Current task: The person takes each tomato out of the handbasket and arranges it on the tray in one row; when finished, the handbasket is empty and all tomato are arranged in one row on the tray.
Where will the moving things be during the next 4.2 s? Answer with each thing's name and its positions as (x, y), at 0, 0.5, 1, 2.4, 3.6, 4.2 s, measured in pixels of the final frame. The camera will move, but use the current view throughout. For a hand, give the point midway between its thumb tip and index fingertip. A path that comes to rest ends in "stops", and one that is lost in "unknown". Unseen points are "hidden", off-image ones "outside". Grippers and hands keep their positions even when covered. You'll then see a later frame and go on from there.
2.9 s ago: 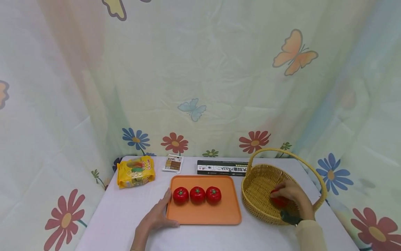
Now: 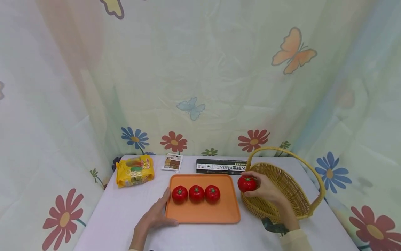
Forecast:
red tomato: (247, 184) (238, 185) (232, 188) (228, 193) stops
right hand: (251, 185) (241, 186) (236, 188) stops

